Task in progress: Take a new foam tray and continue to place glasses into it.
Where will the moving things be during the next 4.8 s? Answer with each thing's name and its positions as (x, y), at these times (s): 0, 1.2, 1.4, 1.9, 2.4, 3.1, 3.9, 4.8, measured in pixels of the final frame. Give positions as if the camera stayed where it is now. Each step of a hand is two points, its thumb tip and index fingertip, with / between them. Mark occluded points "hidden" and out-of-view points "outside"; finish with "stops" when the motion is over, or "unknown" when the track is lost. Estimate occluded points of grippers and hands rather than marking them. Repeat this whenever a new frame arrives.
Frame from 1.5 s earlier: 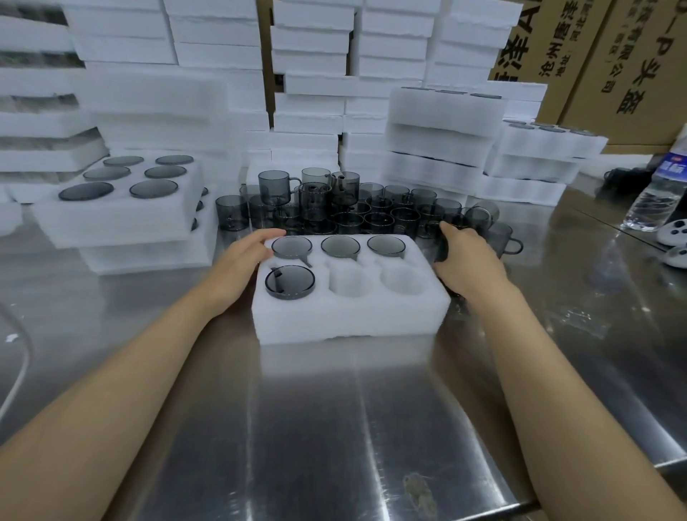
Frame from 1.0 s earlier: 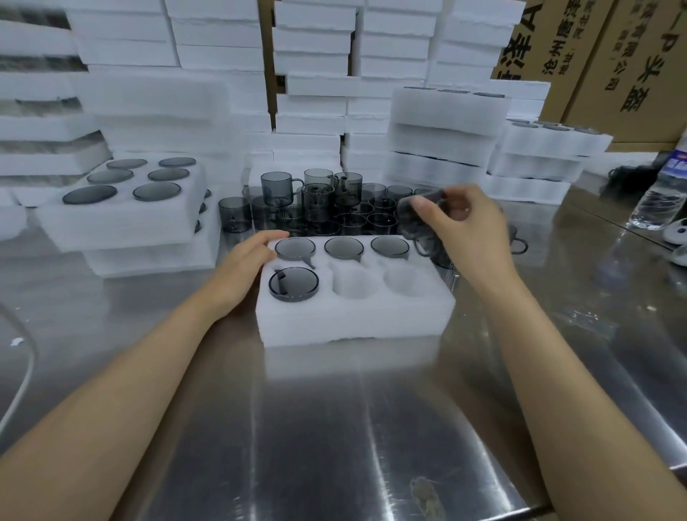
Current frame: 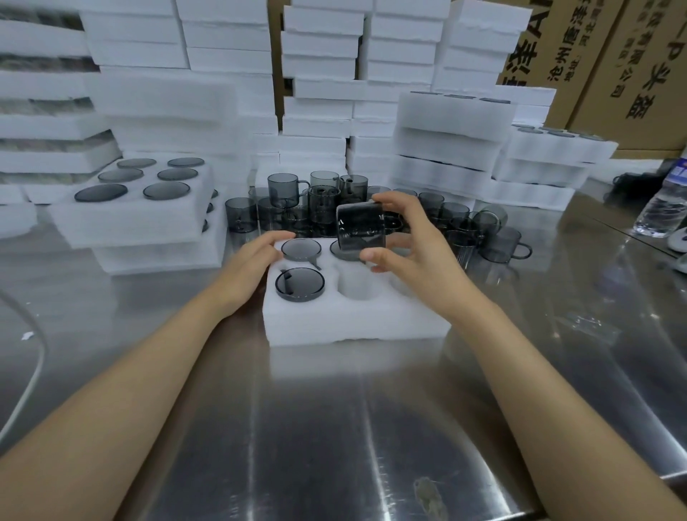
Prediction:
smoky gray glass mug: (362, 226) (358, 283) stops
smoky gray glass mug: (459, 248) (459, 248) (459, 248) (459, 248) (456, 255) (452, 236) (413, 269) (403, 280)
right hand: (360, 251)/(370, 196) (331, 293)/(326, 251) (335, 303)/(325, 256) (444, 264)/(448, 255) (443, 268)/(452, 261) (444, 231)/(457, 205) (400, 262)/(388, 240) (373, 295)/(359, 258)

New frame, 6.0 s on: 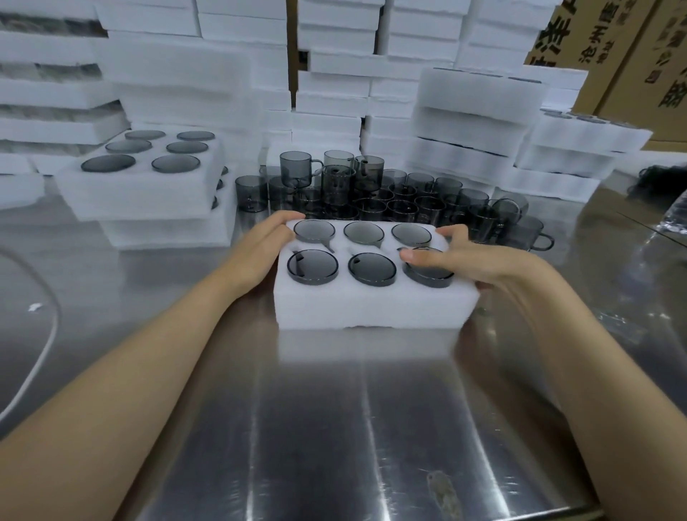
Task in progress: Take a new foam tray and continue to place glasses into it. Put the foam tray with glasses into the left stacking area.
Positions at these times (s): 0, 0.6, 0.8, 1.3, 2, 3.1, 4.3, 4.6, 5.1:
white foam tray: (374, 276) (372, 276) (371, 257) (357, 232) (337, 180) (118, 130) stops
smoky gray glass mug: (372, 269) (370, 269) (368, 264) (355, 253) (337, 206) (164, 101) stops
smoky gray glass mug: (428, 270) (424, 270) (425, 266) (411, 253) (399, 207) (175, 91) stops
left hand: (291, 232)/(309, 218) (280, 224)/(270, 258) (297, 219)/(301, 228) (306, 230)/(299, 199) (268, 176)/(263, 152) (111, 111)/(43, 165) (310, 234)/(302, 220) (310, 233)/(304, 229) (310, 234)/(306, 233)
right hand: (401, 254)/(428, 231) (402, 262)/(402, 264) (421, 231)/(423, 231) (410, 232)/(422, 182) (434, 211)/(448, 184) (399, 251)/(398, 219) (283, 129)/(303, 162) (276, 134)/(300, 159) (293, 116)/(307, 145)

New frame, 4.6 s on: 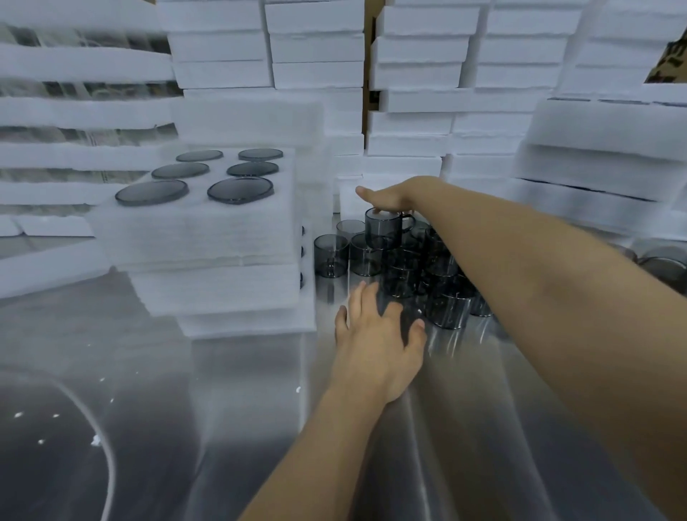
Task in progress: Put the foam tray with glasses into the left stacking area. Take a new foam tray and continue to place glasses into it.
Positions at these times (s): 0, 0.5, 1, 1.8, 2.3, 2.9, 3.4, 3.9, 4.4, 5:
white foam tray: (389, 194) (386, 186) (400, 85) (525, 438) (588, 429) stops
smoky gray glass mug: (440, 255) (440, 255) (440, 255) (440, 255) (440, 255) (486, 285) (557, 281) (505, 272) (500, 286) (485, 313)
left hand: (415, 315)/(400, 303) (415, 316)/(402, 309) (414, 313)/(403, 306) (370, 318)/(394, 319) (439, 352)/(415, 293) (418, 339)/(399, 295) (417, 338)/(400, 292) (434, 350)/(419, 302) stops
right hand: (357, 186)/(378, 209) (376, 164)/(386, 193) (447, 60)/(427, 100) (496, 490)/(477, 434) (472, 243)/(467, 207) (510, 296)/(514, 289) (587, 258)/(531, 266) (484, 308)/(486, 295) (512, 279)/(479, 310) (487, 336)/(462, 257)

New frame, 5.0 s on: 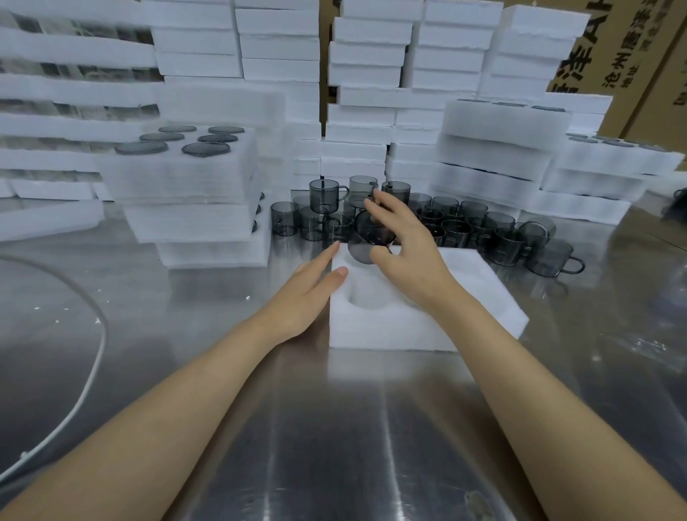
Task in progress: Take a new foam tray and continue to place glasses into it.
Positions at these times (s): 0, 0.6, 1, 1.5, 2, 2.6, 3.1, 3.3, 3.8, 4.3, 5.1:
smoky gray glass mug: (370, 236) (364, 258) (359, 254) stops
smoky gray glass mug: (396, 196) (396, 196) (396, 196) (395, 196) (416, 183) (423, 216) (419, 229) (420, 227) (403, 236) (401, 252) (401, 252)
right hand: (366, 247)/(360, 201) (349, 267)/(357, 241) (345, 263)/(351, 235) (401, 196)/(394, 175) (420, 154)/(410, 182) (419, 220)/(414, 220) (407, 221)/(408, 228) (400, 234)/(424, 208) (395, 242)/(383, 212) (386, 262)/(380, 235) (380, 180)/(368, 172)

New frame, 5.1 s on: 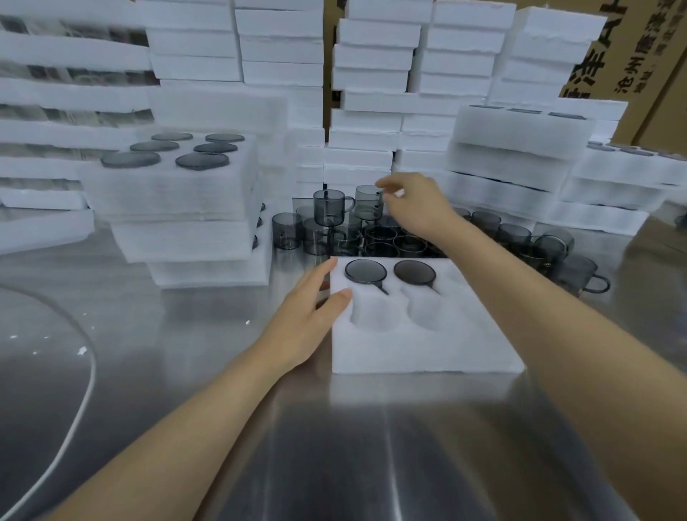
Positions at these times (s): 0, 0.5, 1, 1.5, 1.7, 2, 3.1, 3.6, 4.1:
smoky gray glass mug: (330, 207) (327, 204) (446, 239) (479, 225) (477, 230) (470, 240) (474, 272) (472, 278) (467, 277)
right hand: (391, 193)/(377, 183) (317, 216)/(330, 215) (427, 238)/(449, 259) (464, 243)/(464, 228) (481, 246)/(470, 230) (476, 226)/(467, 228) (459, 271)/(454, 262) (438, 281)/(439, 253) (418, 219)/(412, 211)

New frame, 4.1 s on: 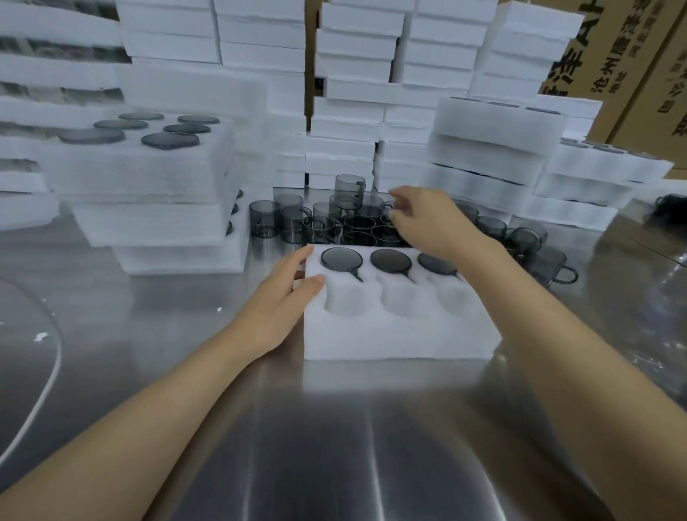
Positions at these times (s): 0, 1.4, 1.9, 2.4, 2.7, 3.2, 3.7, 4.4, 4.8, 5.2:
smoky gray glass mug: (349, 191) (373, 223) (367, 230) (362, 223) (373, 229) (345, 283) (342, 294) stops
left hand: (318, 272)/(317, 243) (319, 269)/(317, 242) (315, 270)/(317, 243) (313, 271)/(319, 249) (314, 272)/(314, 245) (317, 279)/(317, 243) (317, 282)/(320, 240) (317, 279)/(313, 242) (336, 282)/(312, 242) (334, 283)/(313, 240)
right hand: (395, 208)/(389, 200) (401, 204)/(376, 214) (388, 202)/(371, 242) (378, 225)/(360, 203) (383, 210)/(356, 219) (341, 295)/(317, 252) (320, 322)/(315, 254) (312, 344)/(315, 271) (447, 250)/(444, 231) (490, 252)/(479, 235)

